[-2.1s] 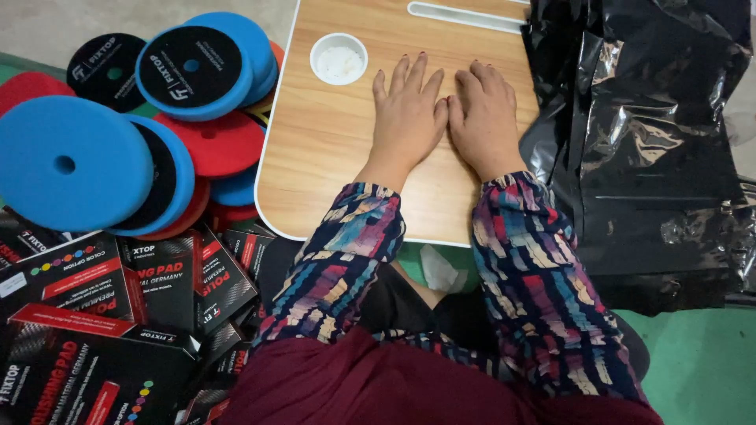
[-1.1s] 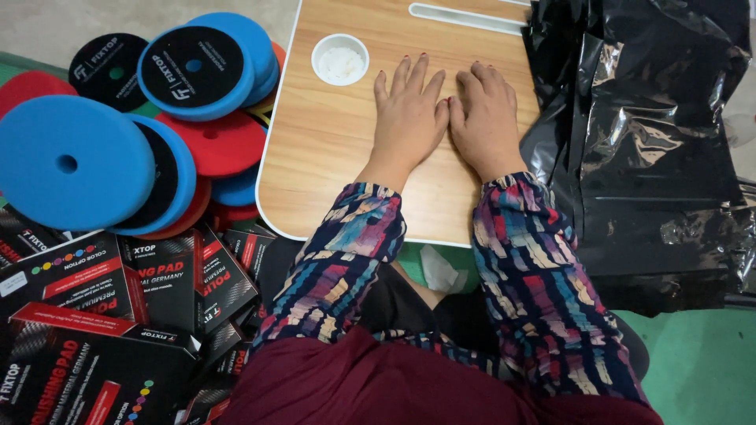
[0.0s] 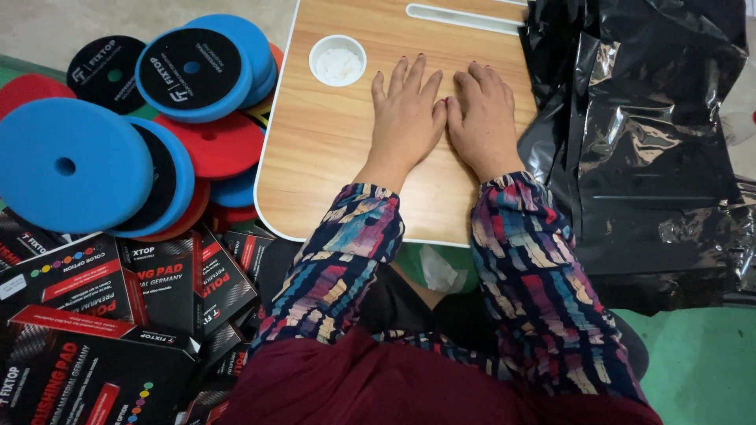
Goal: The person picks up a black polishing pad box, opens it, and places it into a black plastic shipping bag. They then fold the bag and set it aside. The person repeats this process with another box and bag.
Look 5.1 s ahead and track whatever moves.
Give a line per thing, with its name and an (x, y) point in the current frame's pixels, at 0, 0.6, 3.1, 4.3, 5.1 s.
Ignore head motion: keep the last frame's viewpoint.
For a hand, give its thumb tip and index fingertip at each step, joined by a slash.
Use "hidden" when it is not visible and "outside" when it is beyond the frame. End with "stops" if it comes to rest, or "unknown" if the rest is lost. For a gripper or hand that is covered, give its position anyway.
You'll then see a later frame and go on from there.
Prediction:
black polishing pad box: (92, 374) (92, 374) (106, 300) (321, 125) (307, 154)
left hand: (443, 101)/(439, 75) (443, 101)/(439, 73) (54, 289)/(3, 264) (294, 151)/(236, 101) (280, 191)/(229, 142)
right hand: (453, 100)/(458, 75) (452, 100)/(457, 76) (196, 326)/(181, 295) (390, 129)/(395, 95) (377, 152)/(380, 119)

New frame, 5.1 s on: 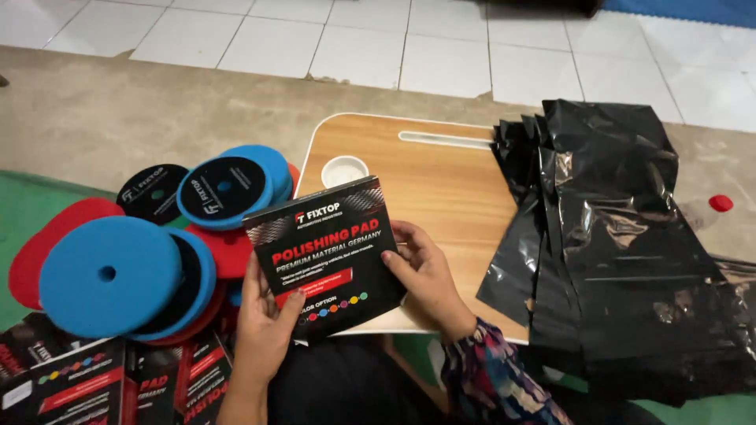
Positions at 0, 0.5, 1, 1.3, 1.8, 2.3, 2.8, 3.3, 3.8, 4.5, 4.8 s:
black polishing pad box: (327, 260) (334, 254) (364, 232) (357, 233) (346, 238) (108, 407) outside (341, 240) (366, 176) (380, 186) (373, 185)
left hand: (299, 294)/(256, 252) (309, 282)/(272, 243) (348, 255)/(302, 213) (320, 253)/(292, 214) (305, 259)/(269, 227) outside outside (293, 293)/(262, 259) (304, 171)/(279, 149) (351, 210)/(358, 172) (411, 198)/(399, 143)
right hand: (386, 254)/(387, 226) (389, 245)/(390, 220) (418, 233)/(430, 206) (416, 235)/(424, 209) (412, 236)/(416, 211) (203, 419)/(190, 330) outside/(127, 356) (377, 237)/(386, 199) (425, 174)/(426, 150) (438, 193)/(431, 166) (426, 196)/(415, 180)

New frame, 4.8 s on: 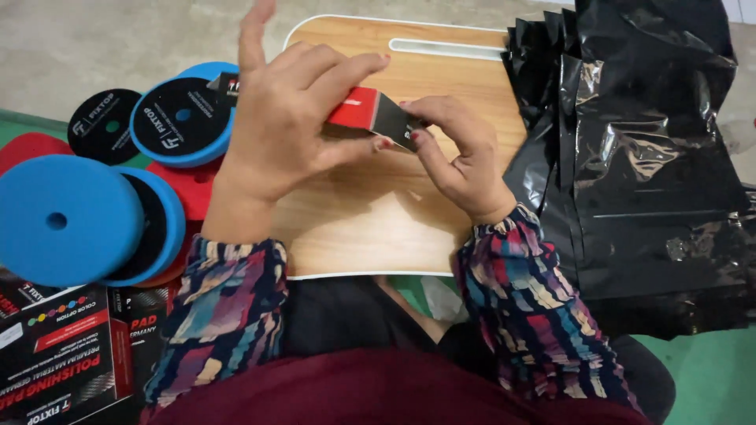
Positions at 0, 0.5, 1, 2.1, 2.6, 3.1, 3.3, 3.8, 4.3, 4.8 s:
black polishing pad box: (348, 118) (349, 120) (361, 138) (362, 114) (366, 94) (407, 121) (423, 142) (428, 159) (414, 165) (413, 185)
left hand: (397, 134)/(380, 59) (417, 133)/(396, 78) (427, 123)/(402, 66) (295, 91)/(276, 74) (246, 83)/(282, 49) (343, 158)/(341, 89) (359, 176)/(369, 129) (365, 187)/(367, 125) (350, 191)/(332, 150) (346, 192)/(338, 154)
right hand: (417, 131)/(404, 109) (409, 144)/(407, 110) (466, 124)/(445, 96) (442, 152)/(422, 81) (442, 131)/(433, 96) (485, 106)/(454, 98) (516, 119)/(470, 110) (459, 137)/(463, 137) (453, 133)/(471, 157) (454, 129)/(469, 153)

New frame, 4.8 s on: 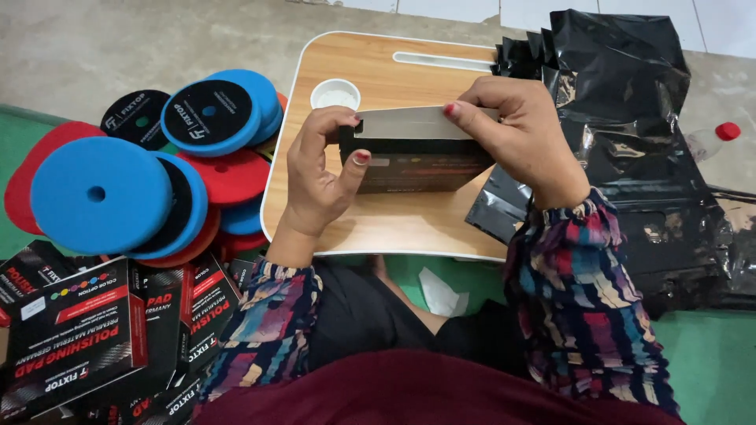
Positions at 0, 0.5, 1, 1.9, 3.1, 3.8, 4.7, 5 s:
black polishing pad box: (416, 150) (427, 134) (444, 72) (455, 77) (452, 81) (446, 87) stops
left hand: (361, 150)/(355, 123) (365, 104)/(358, 91) (376, 55)/(376, 41) (388, 66)/(388, 55) (386, 71)/(390, 50) (381, 74)/(385, 53) (389, 67)/(379, 61) (380, 67)/(382, 64)
right hand: (450, 103)/(462, 126) (493, 58)/(460, 93) (535, 50)/(518, 13) (547, 74)/(515, 56) (544, 79)/(515, 52) (523, 81)/(516, 63) (527, 76)/(523, 56) (531, 75)/(522, 53)

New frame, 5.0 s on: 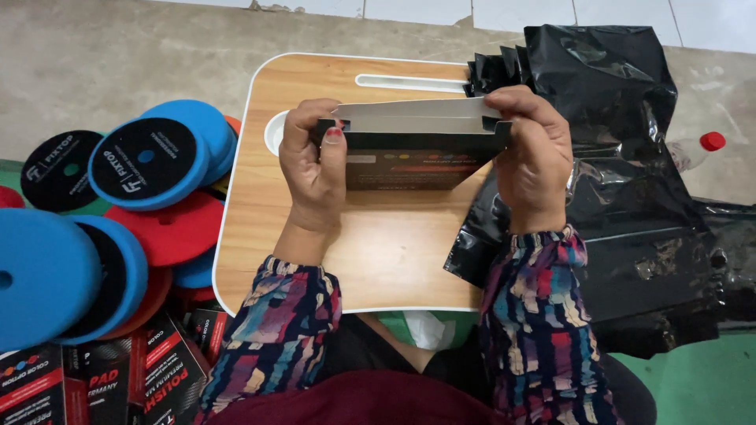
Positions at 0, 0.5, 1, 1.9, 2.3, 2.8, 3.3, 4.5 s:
black polishing pad box: (413, 144) (410, 147) (415, 150) (418, 151) (418, 153) (417, 152) (420, 145) (401, 135)
left hand: (328, 129)/(332, 123) (333, 127)/(315, 109) (347, 127)/(352, 116) (372, 139)/(354, 116) (369, 140)/(361, 121) (364, 144)/(368, 143) (398, 164)/(360, 114) (362, 144)/(309, 106)
right hand: (507, 123)/(496, 100) (496, 127)/(495, 102) (506, 126)/(487, 124) (467, 141)/(458, 117) (468, 138)/(465, 125) (472, 132)/(464, 124) (492, 131)/(472, 108) (448, 146)/(452, 110)

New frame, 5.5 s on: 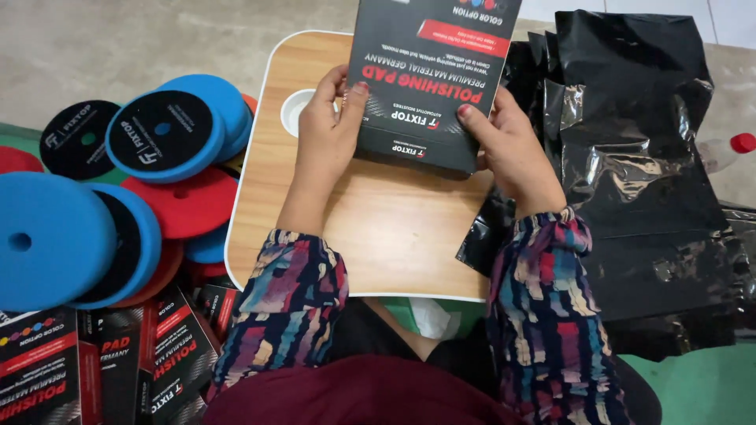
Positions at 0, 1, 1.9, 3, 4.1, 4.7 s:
black polishing pad box: (428, 80) (409, 125) (406, 127) (406, 114) stops
stack of black plastic bags: (620, 183) (620, 183) (620, 183) (620, 183) (608, 147) (641, 219)
left hand: (360, 86)/(357, 71) (415, 152)/(405, 115) (410, 155)/(402, 118) (281, 208)/(280, 181) (615, 407)/(655, 336) (549, 245)/(528, 203)
right hand: (466, 107)/(465, 87) (455, 113)/(474, 67) (420, 144)/(426, 105) (458, 138)/(474, 94) (684, 166)/(680, 151) (617, 182)/(636, 135)

